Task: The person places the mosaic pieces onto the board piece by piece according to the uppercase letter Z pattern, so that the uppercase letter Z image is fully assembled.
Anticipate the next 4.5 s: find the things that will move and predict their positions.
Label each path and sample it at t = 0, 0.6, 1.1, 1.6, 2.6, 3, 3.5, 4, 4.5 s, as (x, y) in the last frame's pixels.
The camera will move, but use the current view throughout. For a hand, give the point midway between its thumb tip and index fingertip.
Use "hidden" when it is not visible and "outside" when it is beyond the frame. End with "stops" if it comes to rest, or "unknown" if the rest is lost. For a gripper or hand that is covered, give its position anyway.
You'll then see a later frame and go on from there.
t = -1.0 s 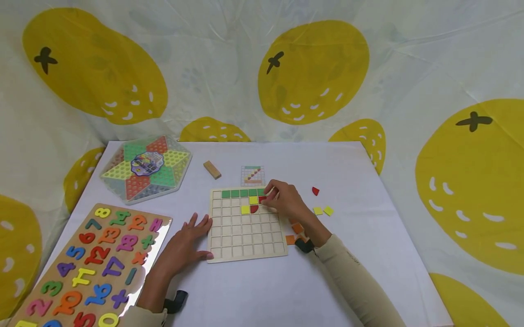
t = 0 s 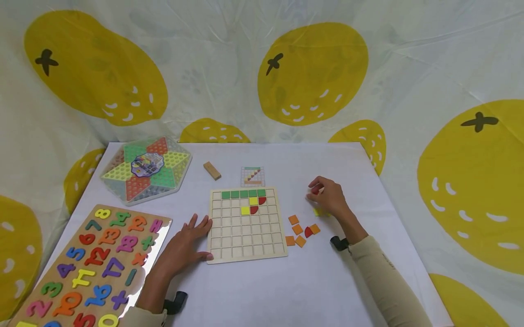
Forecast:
red quarter-circle mosaic piece: (315, 191) (314, 191) (300, 194) (281, 201) (248, 220) stops
right hand: (314, 192) (321, 192) (307, 194) (287, 201) (255, 218) (249, 219) (250, 218) (261, 209) (283, 207)

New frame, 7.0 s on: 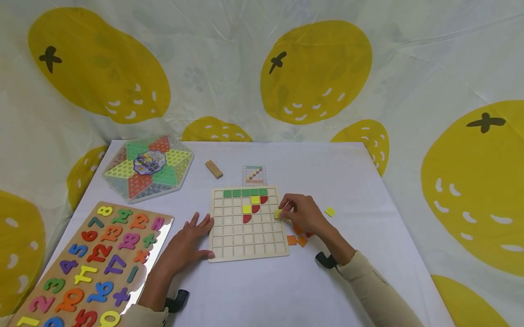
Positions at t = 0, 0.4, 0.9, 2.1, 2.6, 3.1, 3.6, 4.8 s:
yellow square mosaic piece: (278, 213) (261, 216) (243, 218) (238, 219) stops
right hand: (285, 213) (267, 217) (251, 218) (249, 222) (267, 217) (289, 214) (306, 222) (318, 235)

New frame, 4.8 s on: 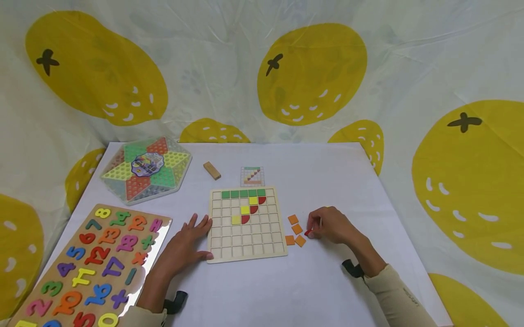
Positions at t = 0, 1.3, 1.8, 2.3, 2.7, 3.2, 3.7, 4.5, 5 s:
red quarter-circle mosaic piece: (308, 233) (261, 230) (244, 231) (238, 230) stops
right hand: (316, 234) (267, 232) (250, 232) (244, 229) (242, 229) (241, 230) (243, 231) (277, 214) (305, 211)

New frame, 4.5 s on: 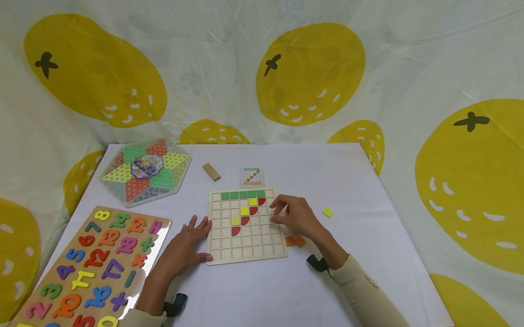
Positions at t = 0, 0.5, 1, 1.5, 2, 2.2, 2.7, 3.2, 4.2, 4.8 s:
yellow square mosaic piece: (327, 213) (327, 213) (327, 213) (327, 212) (316, 213) (309, 214) (286, 213) (259, 217) (227, 232) (226, 233)
right hand: (276, 215) (305, 212) (326, 212) (333, 213) (323, 215) (316, 216) (293, 214) (266, 218) (234, 229) (232, 234)

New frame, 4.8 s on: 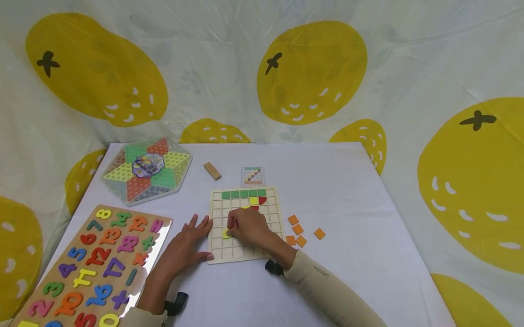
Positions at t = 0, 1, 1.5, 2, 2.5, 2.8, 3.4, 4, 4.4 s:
orange square mosaic piece: (293, 219) (293, 219) (293, 219) (293, 220) (293, 220) (292, 220) (283, 217) (266, 223) (250, 227)
right hand: (233, 233) (237, 231) (259, 222) (291, 216) (298, 224) (298, 222) (289, 218) (272, 223) (256, 226)

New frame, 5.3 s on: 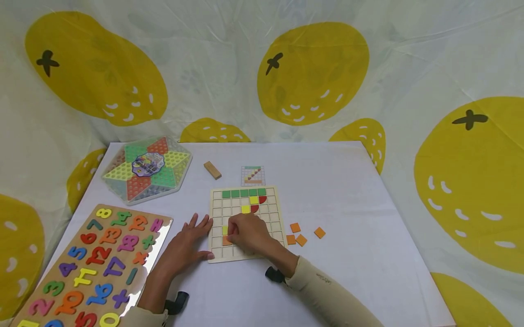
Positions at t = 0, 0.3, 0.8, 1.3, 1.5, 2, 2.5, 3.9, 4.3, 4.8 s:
orange square mosaic piece: (291, 239) (291, 239) (291, 239) (291, 239) (290, 239) (290, 239) (292, 237) (241, 240) (237, 240) (236, 240)
right hand: (232, 239) (232, 240) (240, 240) (262, 236) (274, 234) (294, 240) (296, 239) (248, 238) (243, 238) (243, 240)

